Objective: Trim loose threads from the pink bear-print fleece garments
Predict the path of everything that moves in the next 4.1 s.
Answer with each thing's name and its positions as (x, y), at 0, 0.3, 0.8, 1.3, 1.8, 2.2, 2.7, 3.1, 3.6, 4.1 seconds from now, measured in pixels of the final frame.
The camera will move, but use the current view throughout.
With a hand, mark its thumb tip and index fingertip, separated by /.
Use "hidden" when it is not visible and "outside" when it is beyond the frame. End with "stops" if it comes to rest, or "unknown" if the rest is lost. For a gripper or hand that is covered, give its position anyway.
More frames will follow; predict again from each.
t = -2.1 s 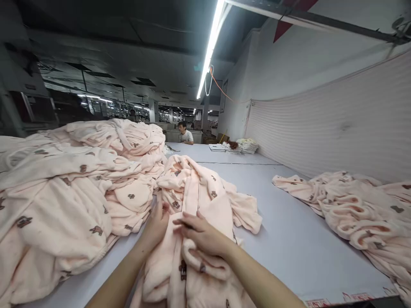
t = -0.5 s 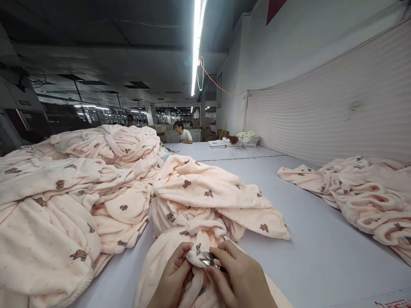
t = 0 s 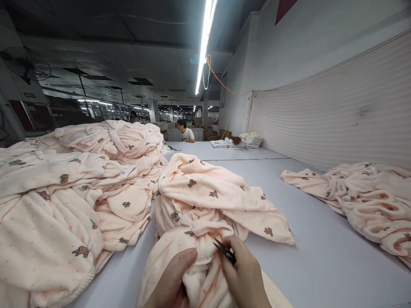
pink bear-print fleece garment: (204, 231) (204, 230) (204, 232) (206, 232) (215, 238) (221, 239) (218, 235) (214, 235) stops
black thread snips: (225, 251) (222, 264) (229, 263) (220, 264) (258, 258) (263, 275) (244, 274) (233, 273) (232, 259) (227, 270)
left hand: (197, 252)/(209, 255) (197, 249)/(214, 245) (201, 251)/(216, 248) (199, 247)/(207, 245) (225, 259)/(225, 262) (210, 237)/(215, 232) (226, 257)/(230, 258) (214, 257)/(216, 254) (210, 260)/(217, 260) (208, 254)/(218, 257)
right hand: (226, 253)/(222, 253) (222, 265)/(217, 256) (224, 265)/(218, 255) (225, 268)/(218, 258) (261, 265)/(254, 271) (260, 278)/(255, 274) (239, 272)/(236, 268) (233, 273)/(226, 264) (233, 264)/(229, 261) (225, 272)/(219, 263)

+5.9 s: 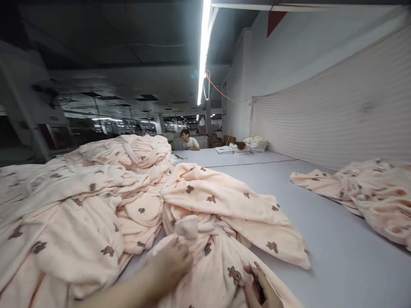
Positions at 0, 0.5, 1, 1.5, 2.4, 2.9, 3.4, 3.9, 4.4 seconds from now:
pink bear-print fleece garment: (212, 238) (209, 230) (204, 241) (215, 238) (216, 237) (217, 238) (218, 237) (218, 240) (219, 244)
black thread snips: (257, 285) (250, 280) (243, 274) (236, 269) (228, 263) (238, 262) (234, 265) (259, 268) (256, 291)
left hand: (187, 268)/(191, 267) (223, 271)/(223, 264) (207, 261)/(209, 258) (211, 262)/(206, 266) (212, 248)/(220, 250) (214, 244)/(220, 250) (211, 237)/(213, 244) (198, 230)/(205, 226) (213, 249)/(212, 257)

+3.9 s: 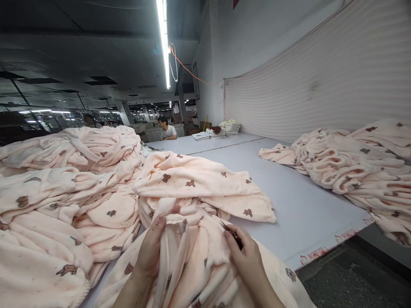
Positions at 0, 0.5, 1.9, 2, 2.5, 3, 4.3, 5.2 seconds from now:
pink bear-print fleece garment: (196, 224) (198, 227) (198, 222) (198, 223) (197, 223) (198, 223) (204, 228) (202, 227)
black thread snips: (235, 238) (234, 258) (221, 253) (221, 255) (217, 252) (219, 255) (245, 254) (232, 266)
left hand: (174, 220)/(182, 214) (191, 234)/(191, 242) (197, 244)/(200, 249) (198, 245)/(201, 250) (200, 248)/(203, 248) (201, 248)/(205, 249) (225, 284)/(221, 277) (204, 266)/(204, 253)
right hand: (224, 232)/(220, 230) (235, 260)/(230, 254) (213, 253)/(213, 250) (213, 257)/(210, 248) (215, 253)/(209, 248) (215, 255)/(210, 246) (240, 256)/(237, 258) (230, 276)/(226, 260)

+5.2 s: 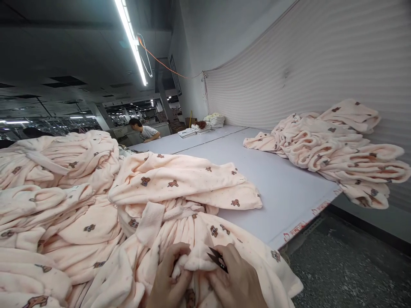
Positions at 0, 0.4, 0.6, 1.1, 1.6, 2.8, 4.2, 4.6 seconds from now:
pink bear-print fleece garment: (185, 226) (185, 225) (184, 225) (185, 227) (183, 229) (187, 240) hidden (155, 180)
black thread snips: (217, 259) (215, 247) (213, 252) (214, 261) (204, 260) (248, 243) hidden hidden
left hand: (189, 266)/(189, 252) (189, 253)/(196, 254) (191, 257)/(200, 252) (192, 264)/(203, 250) (191, 261)/(200, 240) (192, 249)/(192, 251) unknown
right hand: (216, 269)/(211, 255) (209, 249)/(208, 247) (211, 254)/(204, 249) (210, 263)/(204, 252) (208, 266)/(203, 258) (239, 241)/(235, 245) unknown

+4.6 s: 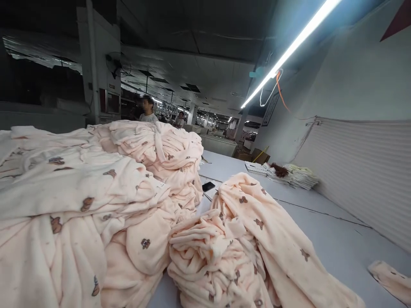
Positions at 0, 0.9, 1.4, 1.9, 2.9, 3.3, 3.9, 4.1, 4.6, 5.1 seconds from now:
pink bear-print fleece garment: (234, 252) outside outside outside outside outside outside outside outside outside

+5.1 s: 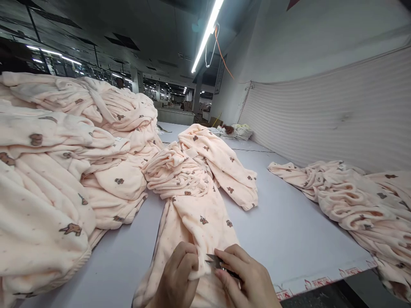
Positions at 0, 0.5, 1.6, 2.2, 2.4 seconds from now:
black thread snips: (220, 264) (187, 284) (214, 253) (218, 243) (220, 241)
left hand: (190, 265)/(196, 279) (195, 208)/(195, 211) (186, 266)/(195, 256) (195, 233)/(207, 239) (196, 233)/(208, 242)
right hand: (220, 265)/(212, 257) (197, 295)/(186, 280) (221, 253)/(214, 244) (216, 247)/(210, 235) (217, 242)/(209, 237)

